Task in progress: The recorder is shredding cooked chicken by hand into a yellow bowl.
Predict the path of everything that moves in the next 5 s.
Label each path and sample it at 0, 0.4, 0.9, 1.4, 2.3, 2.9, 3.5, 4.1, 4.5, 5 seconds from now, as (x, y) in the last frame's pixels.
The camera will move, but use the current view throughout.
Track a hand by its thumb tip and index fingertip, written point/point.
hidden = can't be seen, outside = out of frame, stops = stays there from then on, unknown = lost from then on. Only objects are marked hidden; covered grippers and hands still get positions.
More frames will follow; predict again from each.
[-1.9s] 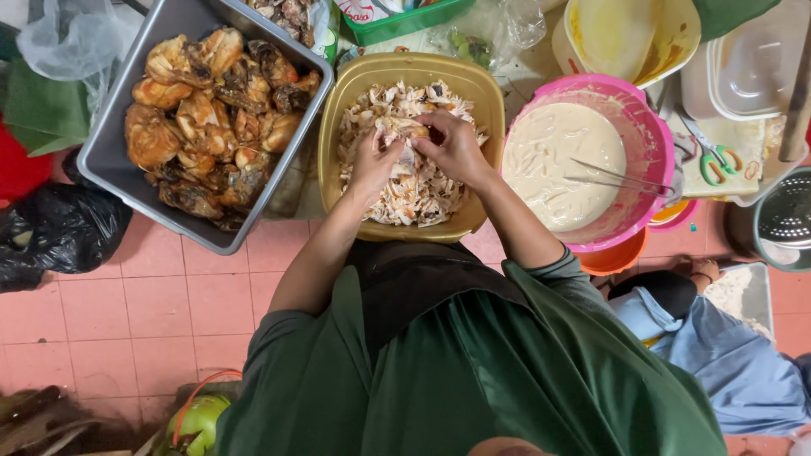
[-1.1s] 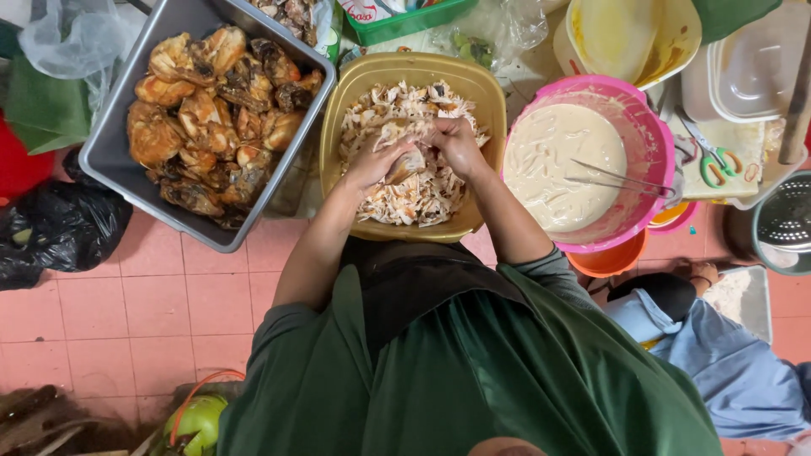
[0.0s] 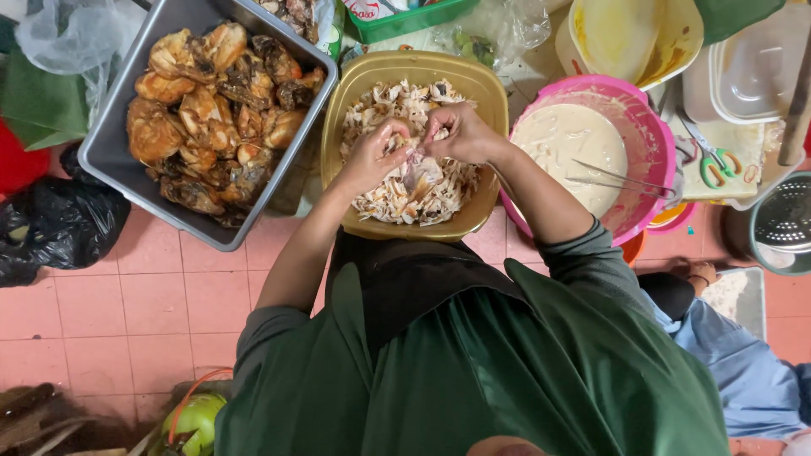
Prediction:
bone-in cooked chicken piece: (416, 157) (399, 139) (400, 129) (407, 137) (401, 126) (416, 124) (416, 124) (416, 120) (409, 130) (411, 137)
left hand: (410, 154)/(407, 142) (393, 139)/(392, 123) (398, 139)/(393, 108) (404, 138)/(403, 124) (398, 129)/(395, 111) (405, 135)/(411, 143) (397, 144)/(392, 154) (412, 132)/(410, 118) (400, 136)/(403, 124) (418, 153)/(416, 134)
right hand: (424, 151)/(429, 146) (435, 125)/(421, 115) (412, 139)/(407, 122) (417, 147)/(420, 137) (406, 133)/(409, 120) (413, 117)/(415, 113) (412, 119)/(412, 122) (418, 121)/(421, 110) (446, 114)/(453, 119) (425, 143)/(425, 137)

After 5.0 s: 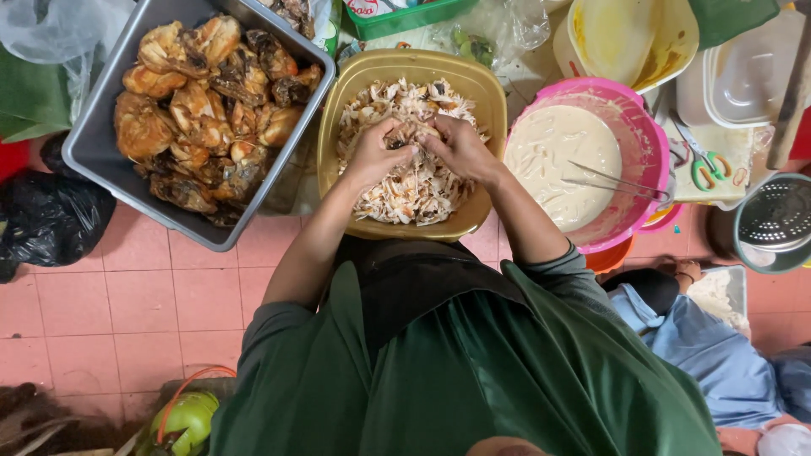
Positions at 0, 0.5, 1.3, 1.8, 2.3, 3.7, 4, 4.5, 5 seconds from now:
bone-in cooked chicken piece: (408, 136) (400, 139) (426, 129) (415, 134) (419, 126) (424, 134) (425, 138) (425, 135) (411, 134)
left hand: (415, 152)/(413, 132) (412, 156)/(404, 128) (429, 142)/(425, 144) (412, 140)/(409, 139) (408, 133)/(413, 134) (423, 141)/(422, 124) (427, 148)/(427, 148) (422, 150)/(427, 147) (402, 142)/(421, 132)
right hand: (423, 141)/(422, 135) (452, 109)/(449, 112) (432, 109)/(444, 125) (457, 131)/(455, 125) (451, 92)/(450, 108) (444, 139)/(445, 112) (442, 140)/(436, 131) (430, 143)/(441, 129) (463, 126)/(460, 114)

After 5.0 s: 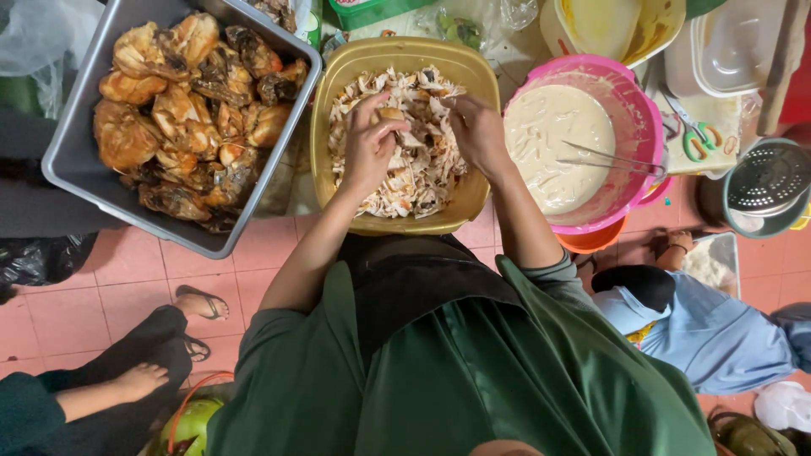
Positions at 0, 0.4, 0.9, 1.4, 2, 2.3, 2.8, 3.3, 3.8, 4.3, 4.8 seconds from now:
bone-in cooked chicken piece: (398, 128) (401, 121) (408, 127) (406, 130) (404, 130) (401, 136) (406, 125) (418, 125) (430, 110) outside hidden
left hand: (390, 136)/(408, 125) (393, 129)/(399, 119) (407, 145)/(410, 133) (404, 142)/(410, 134) (400, 144)/(405, 140) (400, 140)/(404, 133) (401, 137)/(406, 132) (414, 148)/(412, 148) (433, 134)/(437, 127) outside/(288, 2) (373, 85)/(370, 50)
right hand: (451, 116)/(447, 104) (417, 132)/(420, 101) (410, 136)/(413, 109) (412, 141)/(415, 137) (418, 130)/(417, 127) (448, 106)/(450, 108) (433, 121)/(434, 118) (430, 119)/(428, 121) (456, 110)/(447, 107) (467, 111)/(465, 106) (401, 148)/(410, 105)

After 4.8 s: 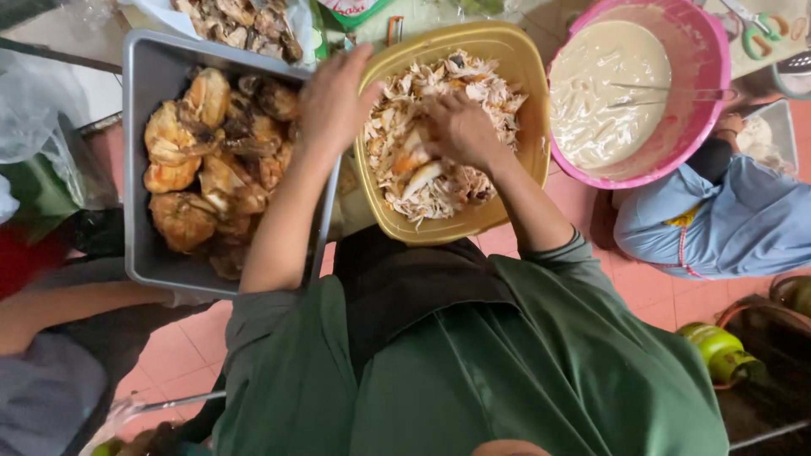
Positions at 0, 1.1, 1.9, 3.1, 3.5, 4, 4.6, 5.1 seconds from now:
strip of cooked chicken meat: (422, 179) (478, 138) (461, 150) (399, 136) (466, 148) (449, 148) (448, 141) (465, 141)
left hand: (382, 90)/(370, 50) (459, 143)/(465, 135) (461, 147)/(452, 126) (403, 131)/(409, 132) (457, 148)/(456, 142) (442, 124)/(439, 105) (436, 121)/(440, 119) (457, 136)/(453, 116)
right hand: (423, 148)/(425, 101) (477, 130)/(472, 121) (471, 145)/(479, 139) (296, 10)/(299, 17) (474, 150)/(465, 138) (484, 107)/(488, 109) (477, 123)/(481, 113) (476, 147)/(466, 122)

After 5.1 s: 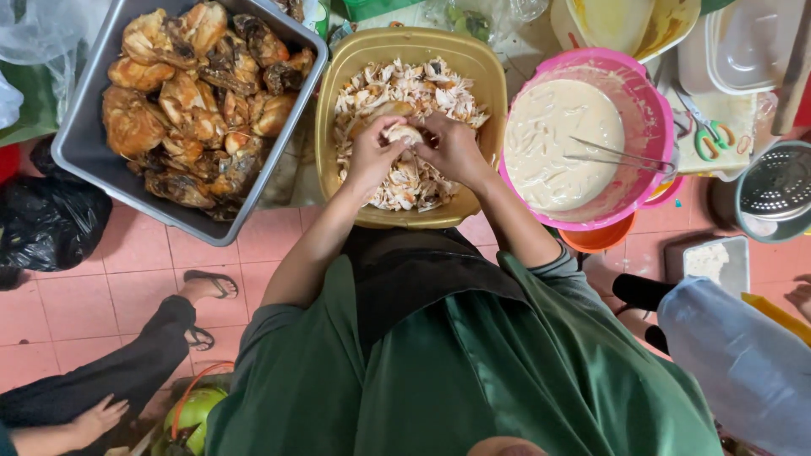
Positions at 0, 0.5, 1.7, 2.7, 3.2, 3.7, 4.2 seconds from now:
strip of cooked chicken meat: (403, 134) (410, 129) (418, 133) (411, 124) (381, 133) hidden hidden
left hand: (408, 141)/(407, 121) (413, 141)/(414, 124) (413, 142)/(413, 132) (406, 133)/(413, 122) (384, 127)/(378, 138) (387, 158)/(382, 143) (401, 152)/(403, 141)
right hand: (417, 148)/(411, 123) (412, 141)/(418, 139) (424, 137)/(426, 131) (412, 131)/(423, 119) (436, 124)/(446, 110) (414, 166)/(415, 155) (408, 152)/(405, 147)

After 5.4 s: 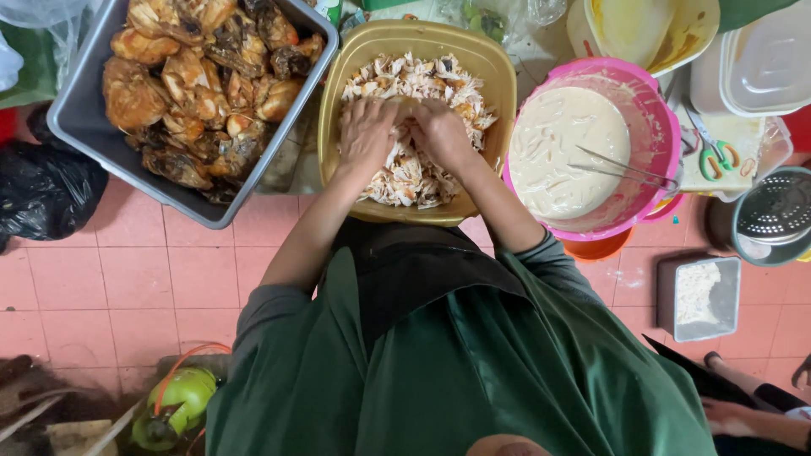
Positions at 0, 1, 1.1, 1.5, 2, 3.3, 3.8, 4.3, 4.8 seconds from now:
large cooked chicken breast piece: (395, 111) (415, 123) (416, 122) (381, 112) (360, 97) stops
white chicken meat chunk: hidden hidden hidden (444, 116) (420, 106) (415, 125) (441, 108) (419, 117) (421, 121)
left hand: (394, 134)/(391, 102) (404, 123)/(407, 115) (402, 118)/(406, 110) (373, 101)/(383, 96) (414, 124)/(414, 98) (406, 134)/(418, 115) (391, 132)/(396, 110) (402, 130)/(403, 120) (422, 138)/(416, 123)
right hand: (411, 123)/(409, 110) (415, 123)/(417, 103) (418, 118)/(422, 97) (428, 119)/(443, 106) (431, 127)/(436, 84) (419, 136)/(400, 114) (453, 112)/(437, 87) (420, 115)/(427, 102) (432, 134)/(432, 116)

